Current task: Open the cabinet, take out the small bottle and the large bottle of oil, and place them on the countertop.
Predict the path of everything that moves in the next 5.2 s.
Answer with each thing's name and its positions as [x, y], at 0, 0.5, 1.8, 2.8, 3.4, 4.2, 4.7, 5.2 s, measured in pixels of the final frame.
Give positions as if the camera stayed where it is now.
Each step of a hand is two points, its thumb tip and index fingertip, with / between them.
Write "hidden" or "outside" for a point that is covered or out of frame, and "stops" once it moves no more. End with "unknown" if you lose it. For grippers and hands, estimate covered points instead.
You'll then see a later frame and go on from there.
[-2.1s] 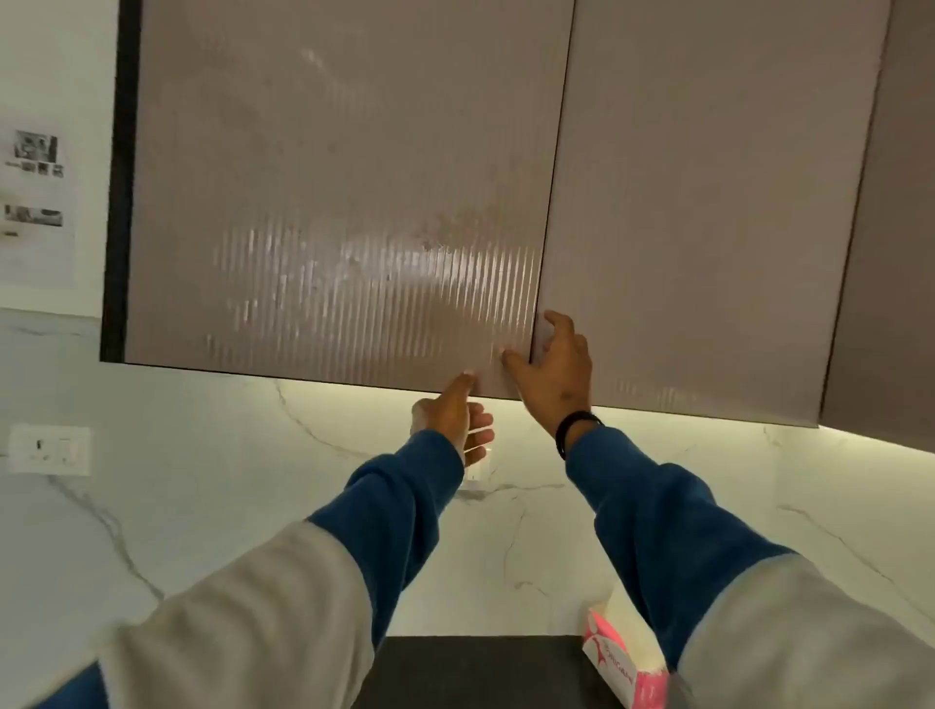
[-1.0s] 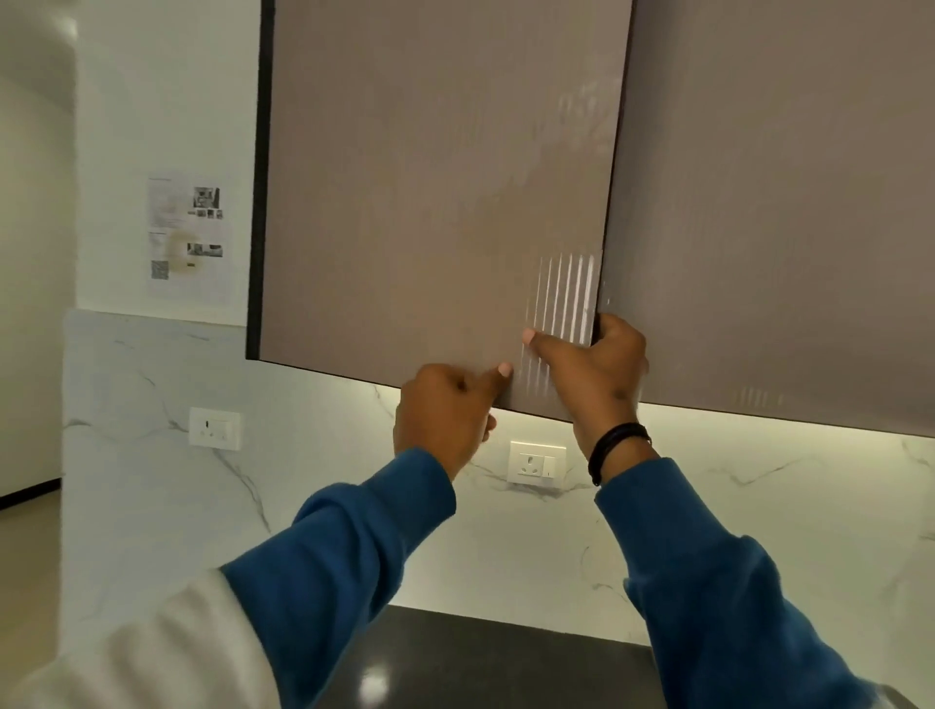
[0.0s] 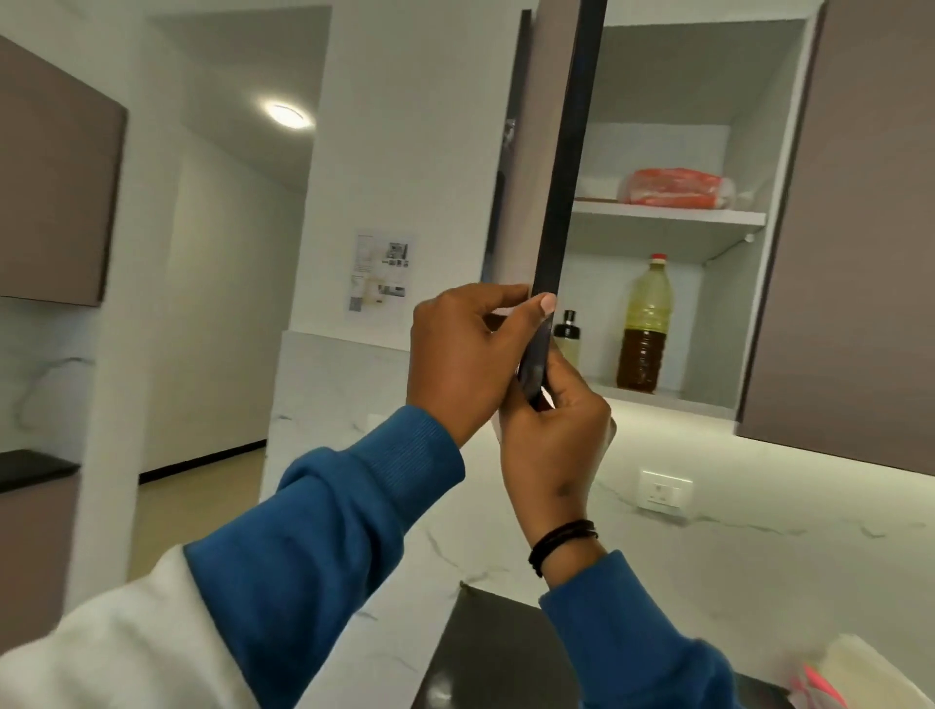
brown cabinet door: [552, 183] [468, 169] [411, 247] stops
small glass oil bottle: [567, 344] [567, 344] [567, 344] [567, 344] [565, 350] [601, 351] [670, 433] [668, 621]
black bottle cap: [568, 325] [568, 325] [568, 325] [568, 325] [569, 328] [604, 328] [678, 410] [675, 600]
left hand: [544, 291]/[534, 283] [366, 287]/[358, 271] [497, 362]/[492, 353] [596, 347]/[571, 327] [576, 347]/[548, 330] [612, 346]/[594, 345] [684, 433]/[669, 419] [678, 647]/[673, 616]
right hand: [510, 349]/[526, 320] [321, 340]/[373, 302] [476, 398]/[480, 389] [582, 366]/[606, 342] [560, 356]/[580, 340] [597, 364]/[606, 361] [670, 443]/[675, 428] [665, 644]/[680, 622]

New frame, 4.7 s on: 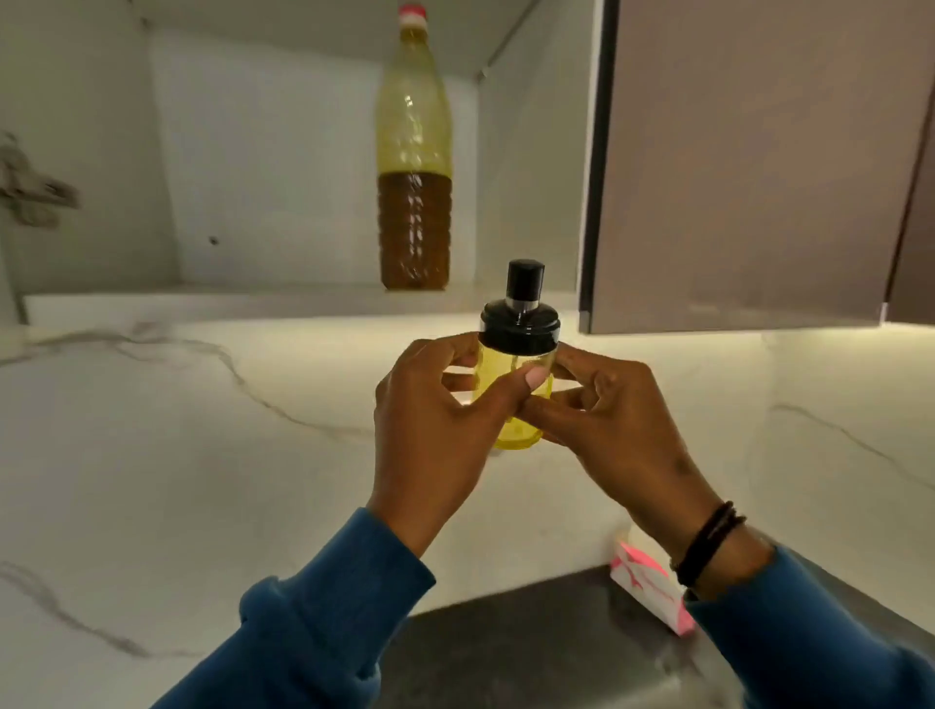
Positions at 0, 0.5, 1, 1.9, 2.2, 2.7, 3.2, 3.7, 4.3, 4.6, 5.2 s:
small glass oil bottle: [516, 373] [544, 686] outside stops
large plastic oil bottle: [413, 161] [413, 161] [413, 161] [413, 161] [413, 161] [413, 161] [413, 167] [422, 151] [676, 194] [738, 363] [769, 636]
red bottle cap: [412, 12] [412, 12] [412, 12] [412, 12] [412, 12] [412, 12] [409, 9] outside outside [733, 212] [738, 549]
black bottle cap: [520, 313] [546, 638] outside stops
left hand: [535, 360]/[492, 334] [562, 705]/[537, 638] outside outside/[456, 695] [456, 571]/[450, 552] [411, 225]/[408, 202] [413, 168]/[372, 171] [449, 174]/[427, 175] [718, 263]/[684, 231] [790, 440]/[738, 392] outside/[754, 659]
right hand: [509, 387]/[510, 352] [540, 704]/[549, 644] outside outside/[551, 674] [478, 589]/[501, 529] [442, 254]/[466, 199] [408, 217]/[444, 177] [397, 230]/[433, 198] [628, 307]/[626, 238] [706, 460]/[708, 396] outside/[756, 660]

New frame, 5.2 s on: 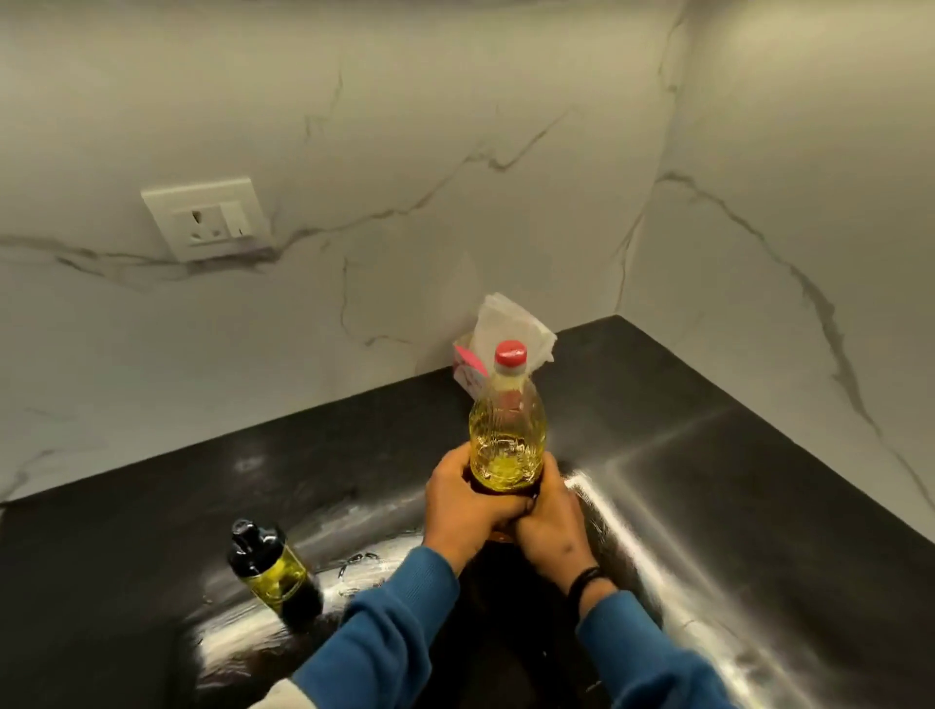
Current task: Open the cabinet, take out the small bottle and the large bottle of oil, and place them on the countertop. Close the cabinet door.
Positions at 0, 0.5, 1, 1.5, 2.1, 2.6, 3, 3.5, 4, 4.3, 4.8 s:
large plastic oil bottle: [507, 441] [519, 475] [474, 530] stops
red bottle cap: [510, 352] [514, 409] stops
left hand: [537, 507]/[505, 456] [542, 538]/[512, 478] [427, 507]/[426, 505] unknown
right hand: [493, 523]/[509, 457] [520, 536]/[517, 484] [421, 521]/[422, 514] unknown

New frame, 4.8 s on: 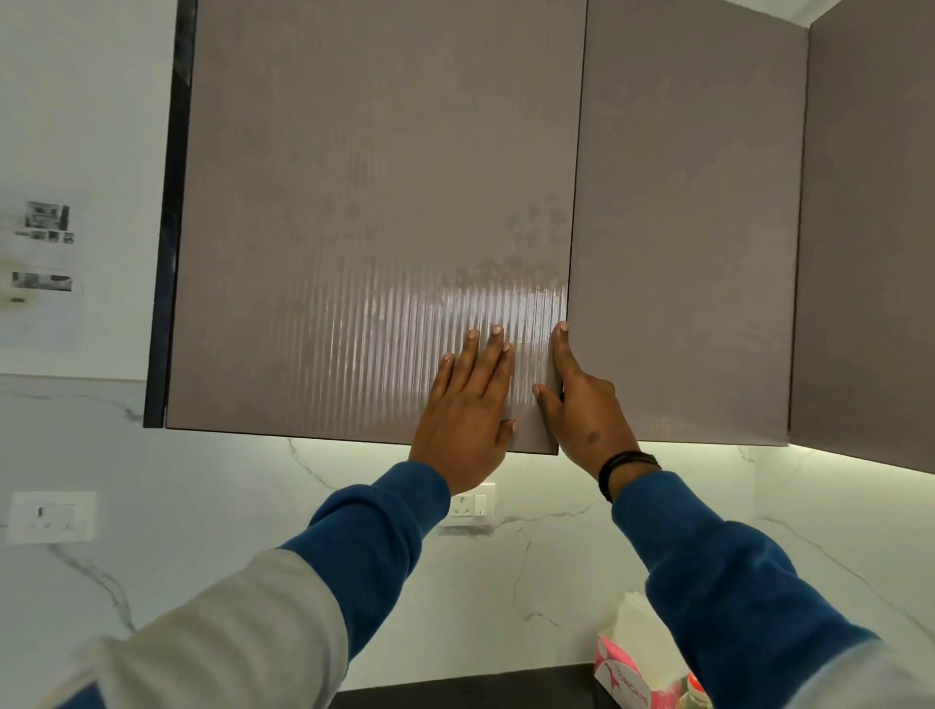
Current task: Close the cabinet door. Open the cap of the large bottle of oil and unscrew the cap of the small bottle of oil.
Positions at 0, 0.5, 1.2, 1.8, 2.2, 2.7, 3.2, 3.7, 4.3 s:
brown cabinet door: [373, 212] [376, 223] [384, 252] [413, 369] [413, 369] hidden hidden hidden hidden
large plastic oil bottle: [694, 700] [694, 700] [694, 700] [694, 700] [694, 700] outside outside outside outside
left hand: [514, 413]/[506, 342] [506, 405]/[500, 345] [509, 406]/[497, 355] [589, 566]/[565, 510] [627, 701]/[594, 642] outside/[666, 672] outside outside/[724, 700] outside/[717, 702]
right hand: [536, 381]/[565, 318] [530, 385]/[558, 328] [524, 395]/[553, 338] [581, 545]/[596, 502] [629, 682]/[633, 646] [696, 679]/[707, 661] [689, 667]/[703, 679] [684, 670]/[692, 671] [682, 672]/[686, 668]

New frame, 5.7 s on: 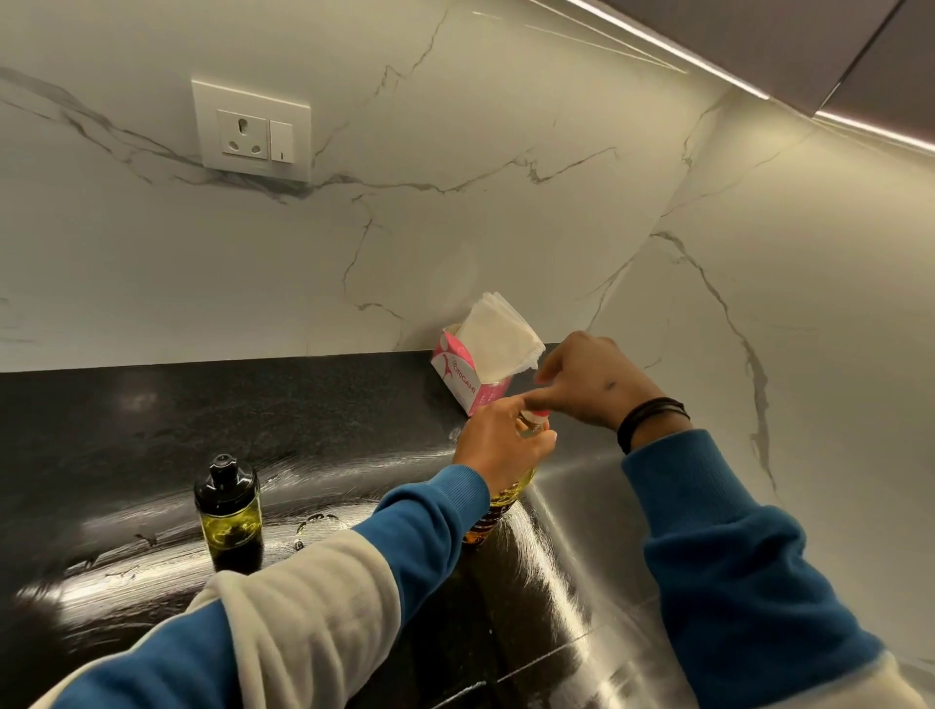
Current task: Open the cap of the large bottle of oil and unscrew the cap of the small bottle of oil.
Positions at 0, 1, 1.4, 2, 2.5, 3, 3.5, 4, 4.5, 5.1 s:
large plastic oil bottle: [504, 482] [504, 485] [504, 486] [504, 488] [503, 485] [502, 483] [509, 482] [514, 474] [513, 479] [506, 452]
red bottle cap: [538, 403] [540, 405] [538, 408] [538, 400] [555, 382] [564, 393] [560, 507] [536, 575] [539, 589] [539, 589]
left hand: [551, 431]/[546, 430] [555, 436]/[547, 433] [554, 434]/[544, 426] [556, 434]/[545, 431] [556, 435]/[545, 434] [551, 433]/[549, 433] [555, 436]/[547, 435] [548, 439]/[546, 433] [551, 439]/[547, 428] [464, 417]/[445, 392]
right hand: [519, 393]/[536, 384] [528, 402]/[532, 386] [519, 386]/[546, 384] [540, 401]/[525, 388] [547, 395]/[541, 368] [551, 405]/[561, 377] [551, 511]/[566, 504] [527, 589]/[533, 584] [532, 600]/[550, 568] [438, 521]/[455, 486]

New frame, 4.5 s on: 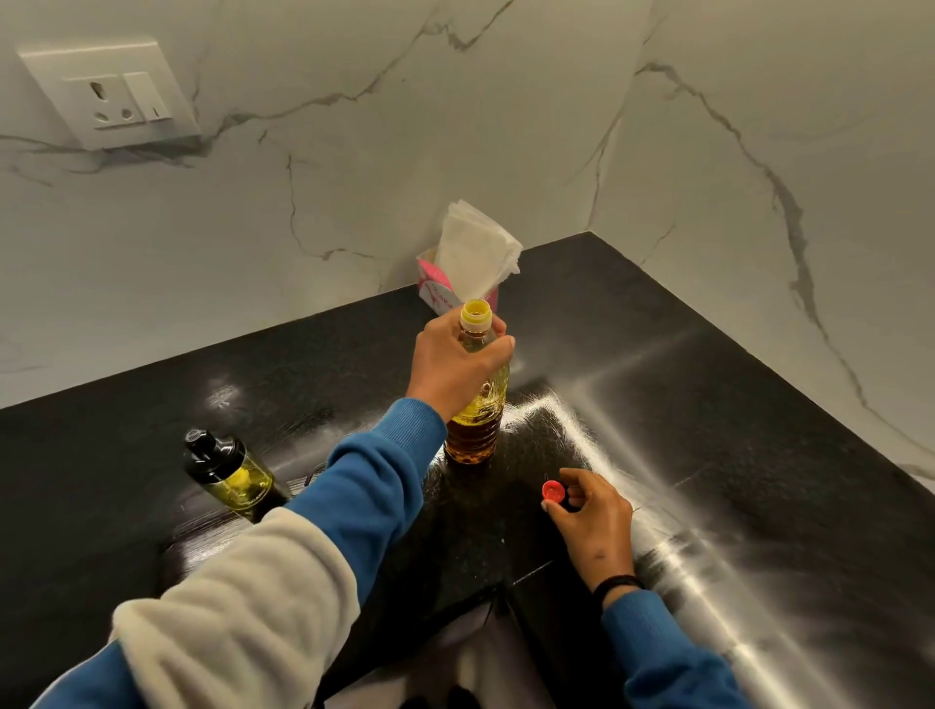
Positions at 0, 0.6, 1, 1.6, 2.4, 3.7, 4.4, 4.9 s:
small glass oil bottle: [234, 475] [234, 475] [234, 475] [210, 479] [224, 480] [217, 482] [224, 476] [216, 481]
large plastic oil bottle: [476, 393] [466, 367] stops
left hand: [511, 343]/[504, 332] [390, 341]/[369, 321] [190, 463]/[152, 456] [227, 444]/[206, 425] [233, 446]/[208, 426] [227, 449]/[218, 429] [243, 446]/[222, 434] [228, 453]/[209, 428]
right hand: [541, 506]/[556, 472] [393, 451]/[405, 414] [231, 425]/[219, 402] [179, 439]/[211, 436] [190, 437]/[214, 431] [196, 439]/[213, 423] [200, 443]/[197, 429] [186, 438]/[208, 425]

